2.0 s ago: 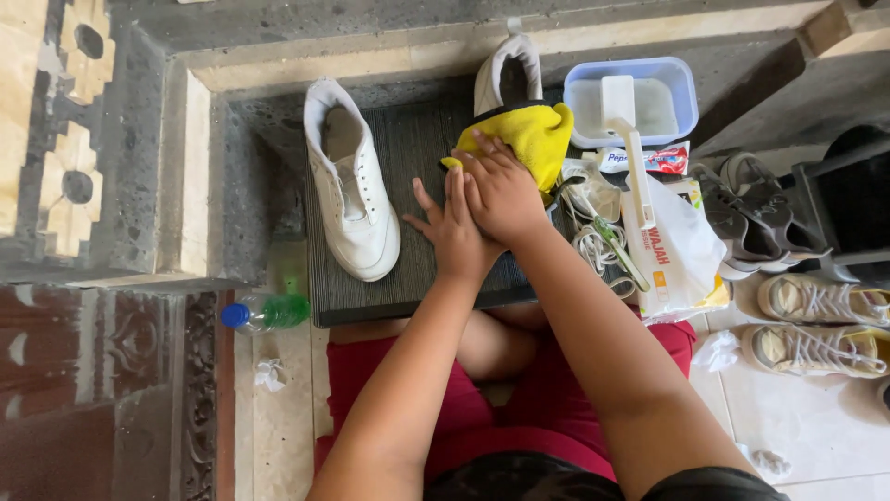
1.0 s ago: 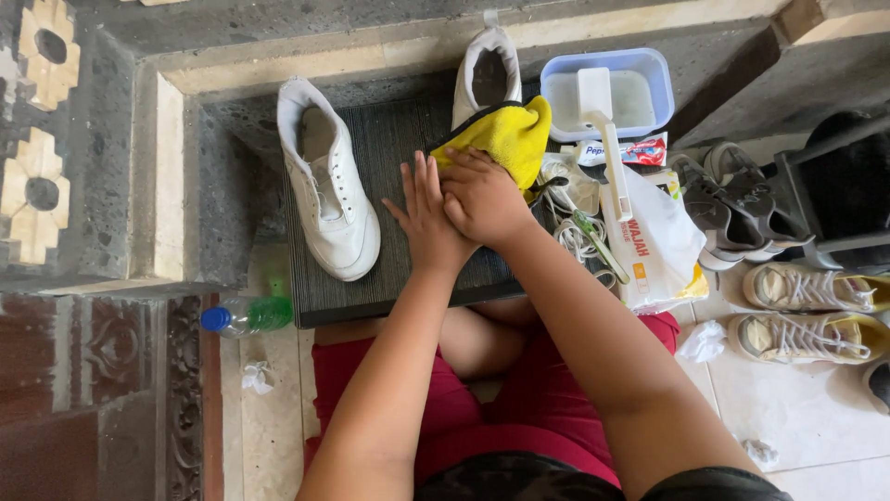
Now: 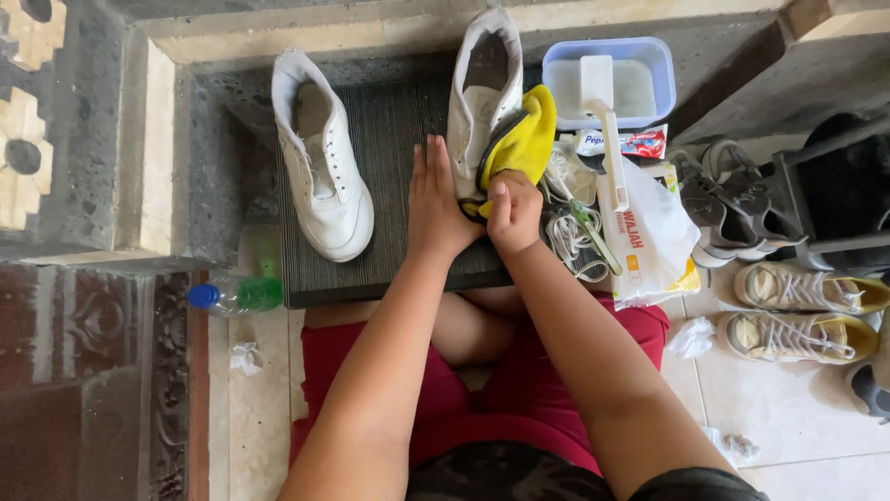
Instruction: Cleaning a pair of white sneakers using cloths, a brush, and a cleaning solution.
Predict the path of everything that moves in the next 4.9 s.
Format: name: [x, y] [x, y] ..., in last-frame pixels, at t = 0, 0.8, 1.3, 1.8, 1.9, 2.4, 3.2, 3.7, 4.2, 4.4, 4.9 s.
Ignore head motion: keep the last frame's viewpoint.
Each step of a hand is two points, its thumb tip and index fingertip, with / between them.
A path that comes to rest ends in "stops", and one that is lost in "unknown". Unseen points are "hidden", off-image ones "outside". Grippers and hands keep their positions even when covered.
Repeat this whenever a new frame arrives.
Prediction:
yellow and gray cloth: [519, 149] [525, 140] [521, 151] [519, 158] [526, 163] [485, 189] [485, 179] [486, 180] [513, 184] [515, 174] [502, 166]
left hand: [486, 222]/[438, 137] [494, 214]/[447, 138] [496, 226]/[442, 143] [492, 215]/[444, 141] [490, 202]/[440, 140] [455, 180]/[453, 140] [459, 186]/[456, 158] [457, 180]/[459, 150] [427, 166]/[403, 136] [426, 168]/[404, 137] [429, 162]/[413, 136]
right hand: [505, 182]/[496, 208] [495, 174]/[501, 128] [479, 183]/[488, 140] [489, 201]/[485, 158] [515, 189]/[501, 166] [439, 237]/[434, 192] [447, 233]/[457, 207] [454, 242]/[447, 208] [541, 215]/[523, 203] [513, 202]/[494, 186] [440, 207]/[439, 177]

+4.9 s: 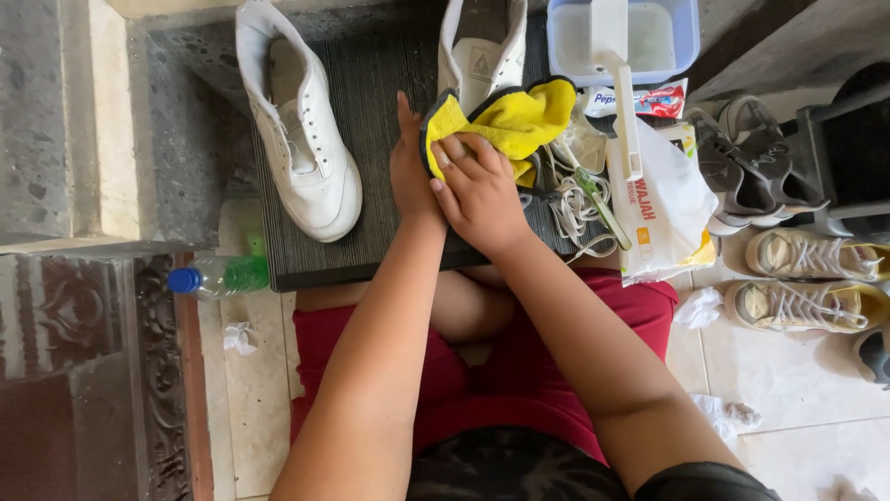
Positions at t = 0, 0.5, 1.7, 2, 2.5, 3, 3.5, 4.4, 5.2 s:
white sneaker: [480, 77] [479, 79] [473, 67] [475, 73] [422, 104] [408, 106] [418, 106] [393, 96] [402, 110]
yellow and gray cloth: [501, 131] [489, 147] [507, 106] [503, 129] [497, 98] [466, 68] [482, 99] [489, 139] [448, 49]
left hand: [419, 128]/[400, 97] [455, 148]/[403, 99] [457, 133]/[433, 96] [458, 137]/[434, 95] [409, 162]/[389, 131] [404, 151]/[377, 98] [411, 160]/[381, 109] [422, 158]/[375, 96] [437, 124]/[395, 83]
right hand: [432, 179]/[430, 144] [457, 198]/[441, 214] [456, 137]/[453, 99] [484, 142]/[466, 135] [451, 145]/[469, 88] [426, 89]/[448, 27] [446, 64]/[458, 55] [448, 132]/[438, 147] [391, 68]/[388, 14]

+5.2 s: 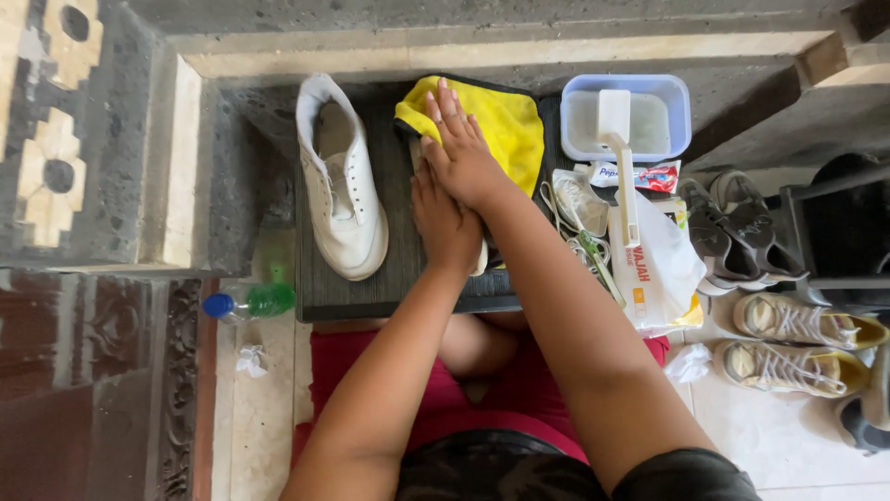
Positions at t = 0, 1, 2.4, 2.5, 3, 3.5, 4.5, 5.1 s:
white sneaker: [434, 174] [439, 175] [406, 134] [409, 127] [395, 119] [485, 108] [498, 107] [495, 113]
yellow and gray cloth: [480, 131] [506, 211] [498, 202] [473, 217] [438, 269] [455, 257] [434, 239] [345, 247]
left hand: [463, 189]/[430, 151] [410, 184]/[383, 130] [363, 169]/[375, 154] [363, 162]/[380, 148] [345, 158]/[372, 142] [439, 130]/[459, 132] [445, 223]/[440, 190] [398, 222]/[398, 200]
right hand: [428, 139]/[429, 95] [476, 242]/[479, 231] [443, 243]/[452, 228] [439, 246]/[444, 257] [437, 230]/[428, 222] [463, 209]/[527, 150] [454, 209]/[453, 175] [405, 230]/[399, 191]

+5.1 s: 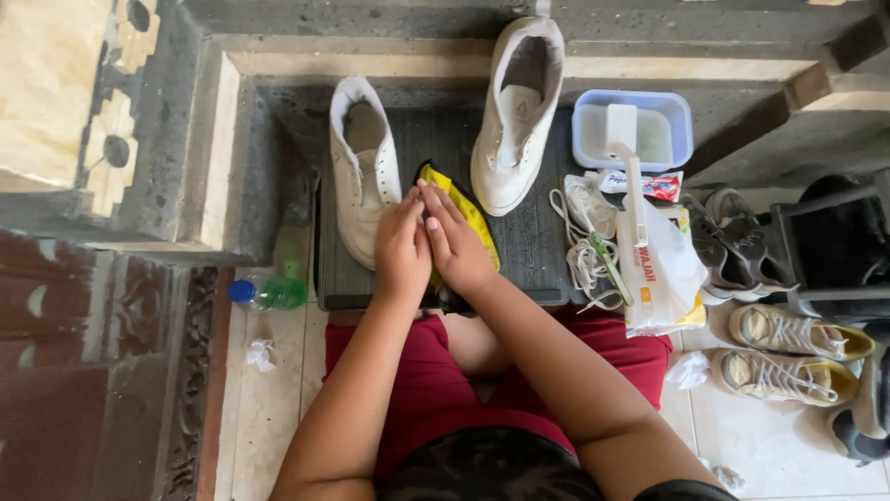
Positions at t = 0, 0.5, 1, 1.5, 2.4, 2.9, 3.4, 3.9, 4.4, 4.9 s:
white sneaker: [517, 118] [517, 118] [517, 118] [517, 114] [533, 93] [475, 109] [463, 101] [403, 109] [391, 115] [391, 121]
white sneaker: [364, 171] [364, 167] [380, 150] [430, 150] [473, 148] [521, 125] [538, 131] [537, 117] [501, 108] [503, 108]
left hand: [420, 215]/[422, 194] [403, 223]/[336, 189] [411, 211]/[352, 179] [445, 215]/[392, 180] [483, 223]/[434, 185] [517, 213]/[466, 163] [534, 213]/[491, 165] [523, 210]/[486, 158] [510, 199]/[461, 150] [510, 177]/[468, 141]
right hand: [429, 222]/[423, 186] [401, 218]/[402, 192] [429, 207]/[414, 177] [493, 196]/[539, 163] [500, 181]/[542, 159] [470, 185]/[514, 155] [473, 193]/[506, 159] [456, 205]/[478, 168] [457, 215]/[471, 179] [506, 229]/[539, 190]

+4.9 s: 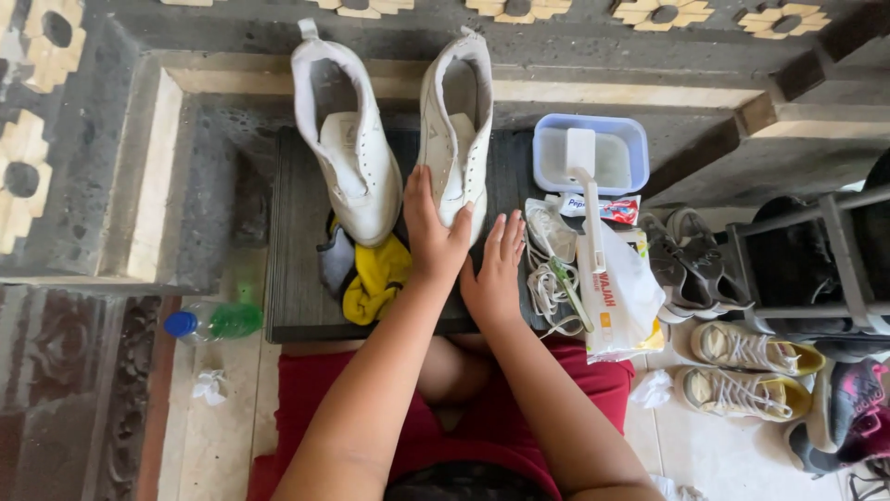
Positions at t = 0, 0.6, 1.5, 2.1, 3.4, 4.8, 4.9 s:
left hand: [469, 204]/[424, 167] [464, 191]/[424, 167] [472, 195]/[419, 162] [479, 203]/[422, 160] [433, 202]/[423, 174] [439, 220]/[443, 222] [437, 220]/[442, 223]
right hand: [467, 255]/[499, 216] [461, 168]/[447, 131] [460, 155]/[463, 121] [462, 165]/[476, 165] [441, 246]/[460, 207] [444, 251]/[449, 209] [443, 251]/[448, 209]

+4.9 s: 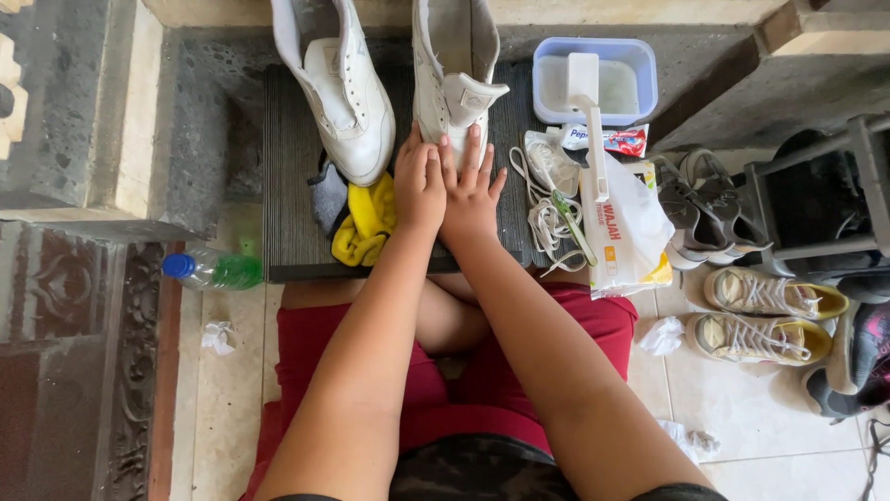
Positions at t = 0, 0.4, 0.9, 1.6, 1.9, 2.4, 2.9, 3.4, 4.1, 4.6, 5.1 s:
left hand: [431, 151]/[437, 156] [444, 156]/[440, 157] [447, 159]/[442, 156] [438, 152]/[439, 155] [443, 153]/[439, 152] [445, 152]/[440, 153] [444, 152]/[439, 155] [447, 152]/[440, 154] [448, 152]/[439, 153] [448, 150]/[442, 160] [468, 161]/[459, 159]
right hand: [440, 188]/[443, 140] [439, 185]/[444, 138] [438, 187]/[445, 139] [439, 185]/[443, 139] [439, 185]/[445, 139] [438, 186]/[446, 139] [438, 184]/[445, 139] [439, 185]/[444, 139] [441, 185]/[443, 137] [528, 141]/[527, 122] [559, 136]/[589, 114]

